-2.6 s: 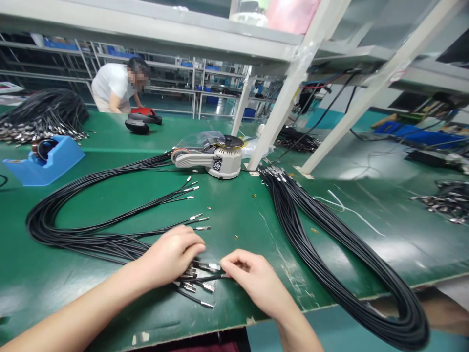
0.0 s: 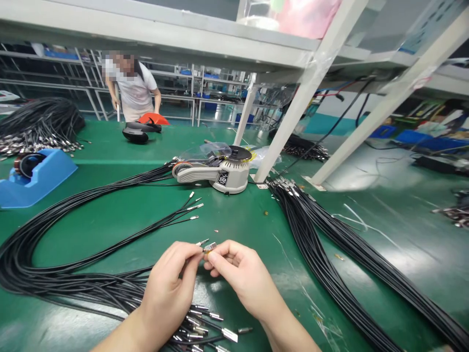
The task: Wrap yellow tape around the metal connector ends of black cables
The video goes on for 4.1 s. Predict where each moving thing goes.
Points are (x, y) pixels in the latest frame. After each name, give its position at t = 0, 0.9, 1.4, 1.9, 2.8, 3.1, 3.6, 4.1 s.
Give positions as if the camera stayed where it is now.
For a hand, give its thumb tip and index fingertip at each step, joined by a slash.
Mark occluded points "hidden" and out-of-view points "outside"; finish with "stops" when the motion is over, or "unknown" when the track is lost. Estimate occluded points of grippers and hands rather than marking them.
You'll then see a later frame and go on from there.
black cable with metal connector: (205, 251) (208, 251) (209, 246) (202, 238) (204, 244) (203, 245) (201, 246) (197, 285)
piece of yellow tape: (207, 252) (209, 252) (205, 246) (202, 241) (201, 246) (201, 247) (200, 249) (196, 287)
left hand: (198, 256)/(205, 254) (197, 259)/(215, 255) (196, 258)/(214, 248) (195, 247)/(204, 239) (197, 246)/(197, 254) (201, 246)/(197, 258) (203, 251)/(196, 263) (194, 289)/(188, 302)
right hand: (208, 252)/(209, 261) (207, 248)/(208, 259) (206, 242)/(207, 259) (215, 236)/(207, 244) (204, 249)/(204, 258) (205, 250)/(204, 259) (204, 250)/(203, 259) (198, 283)/(195, 282)

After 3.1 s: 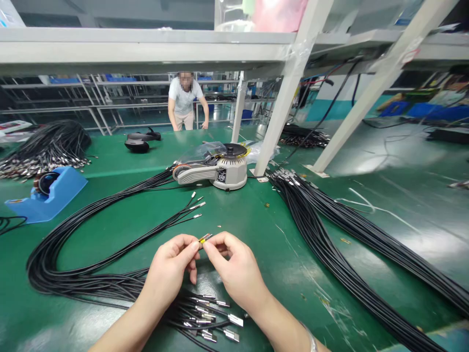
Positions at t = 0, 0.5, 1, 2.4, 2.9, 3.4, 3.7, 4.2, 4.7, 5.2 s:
black cable with metal connector: (204, 239) (203, 239) (198, 272) (205, 244) (208, 246) (211, 247) (213, 249) stops
piece of yellow tape: (202, 241) (201, 241) (197, 273) (209, 245) (211, 246) (213, 248) (214, 249) stops
left hand: (202, 239)/(200, 251) (204, 243)/(199, 255) (195, 274)/(192, 287) (197, 232)/(204, 235) unknown
right hand: (206, 242)/(206, 251) (205, 242)/(206, 251) (199, 270)/(197, 270) (218, 246)/(222, 256) unknown

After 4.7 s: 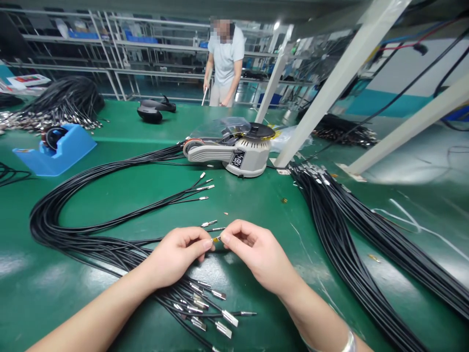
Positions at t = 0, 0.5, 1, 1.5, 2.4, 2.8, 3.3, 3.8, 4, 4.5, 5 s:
black cable with metal connector: (218, 229) (218, 229) (218, 229) (218, 229) (220, 229) (219, 234) (218, 231) (216, 228) (216, 227) (217, 236) (218, 240)
piece of yellow tape: hidden hidden hidden hidden hidden hidden hidden hidden (258, 146) (225, 249) (218, 244)
left hand: (213, 241)/(212, 255) (214, 239)/(214, 252) (214, 242)/(219, 249) (214, 243)/(211, 260) (213, 234)/(217, 236) (210, 233)/(211, 239) unknown
right hand: (221, 234)/(222, 243) (222, 234)/(224, 244) (221, 235)/(222, 241) (218, 238)/(221, 248) (234, 227)/(227, 223) (229, 228)/(225, 234) (268, 151)/(260, 158) unknown

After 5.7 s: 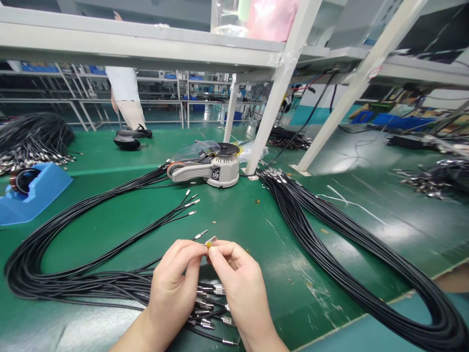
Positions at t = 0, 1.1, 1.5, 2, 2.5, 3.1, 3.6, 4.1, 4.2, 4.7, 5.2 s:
black cable with metal connector: (210, 242) (209, 240) (207, 241) (209, 241) (208, 244) (207, 244) (208, 246) (210, 263) (210, 261) (209, 269) (226, 270)
piece of yellow tape: (209, 244) (206, 245) (208, 246) (209, 243) (207, 246) (205, 247) (206, 249) (207, 266) (208, 264) (209, 270) (226, 270)
left hand: (199, 253)/(211, 254) (200, 249)/(207, 241) (200, 246)/(207, 246) (201, 247)/(206, 247) (203, 248)/(204, 257) (205, 245)/(202, 257) (208, 250)/(204, 263) (212, 268)/(206, 286) (210, 265)/(205, 284) (211, 270)/(205, 287) (223, 274)/(230, 274)
right hand: (210, 247)/(208, 253) (208, 244)/(205, 249) (210, 248)/(204, 244) (218, 245)/(216, 240) (210, 251)/(205, 254) (209, 250)/(206, 255) (209, 250)/(206, 256) (223, 250)/(219, 242) (222, 257)/(218, 241) (215, 266)/(207, 265) (228, 265)/(232, 277)

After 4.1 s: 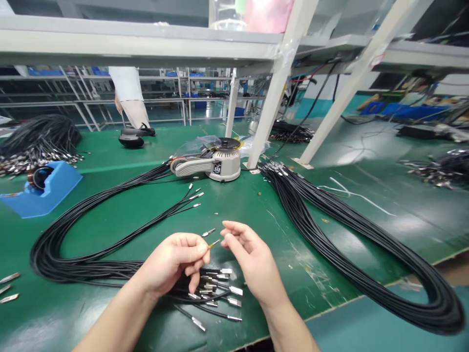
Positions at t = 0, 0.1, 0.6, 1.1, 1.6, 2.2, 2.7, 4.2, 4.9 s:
black cable with metal connector: (212, 244) (212, 243) (211, 249) (227, 252) (229, 253) (230, 257) (229, 263) (229, 264) (231, 268)
piece of yellow tape: (210, 246) (210, 245) (211, 250) (227, 252) (229, 253) (230, 257) (229, 263) (229, 264) (231, 268)
left hand: (214, 247)/(209, 264) (212, 245)/(207, 262) (213, 249)/(208, 265) (225, 256)/(231, 256) (227, 256)/(232, 263) (226, 259)/(230, 267) (230, 269)/(228, 274) (226, 266)/(227, 281) (229, 267)/(229, 282)
right hand: (224, 234)/(221, 228) (223, 239)/(219, 227) (217, 247)/(210, 246) (229, 247)/(233, 258) (232, 252)/(233, 261) (234, 255)/(233, 262) (233, 259)/(234, 268) (233, 258)/(233, 267) (238, 265)/(236, 273)

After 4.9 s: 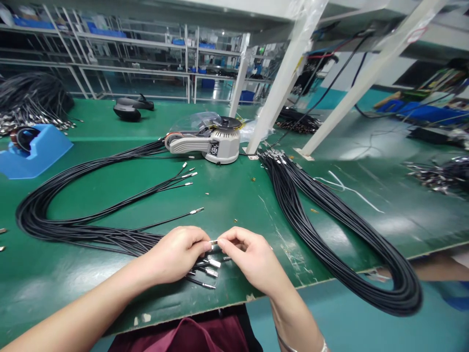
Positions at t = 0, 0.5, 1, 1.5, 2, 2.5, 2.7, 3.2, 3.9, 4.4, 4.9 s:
black cable with metal connector: (214, 242) (214, 245) (214, 260) hidden hidden hidden hidden hidden hidden hidden hidden
black cable with metal connector: (196, 210) (196, 210) (196, 210) (197, 208) (199, 203) (189, 195) (187, 189) (192, 192) stops
piece of yellow tape: hidden hidden hidden hidden hidden hidden (200, 120) (194, 201) stops
left hand: (212, 241)/(210, 254) (212, 243)/(211, 256) (191, 222)/(194, 221) (196, 208)/(200, 205) (199, 208)/(204, 208) (187, 202)/(190, 202) (183, 199)/(190, 199) (185, 203)/(194, 197) (183, 206)/(198, 202) (185, 206)/(198, 198) (186, 202)/(191, 202)
right hand: (221, 240)/(218, 247) (219, 243)/(215, 249) (228, 256)/(226, 266) (201, 202)/(202, 206) (221, 143)/(220, 150) (212, 119)/(212, 122) (201, 127)/(199, 130) (195, 197)/(197, 207) (193, 199)/(197, 210) (193, 199)/(198, 209) (192, 197)/(190, 207)

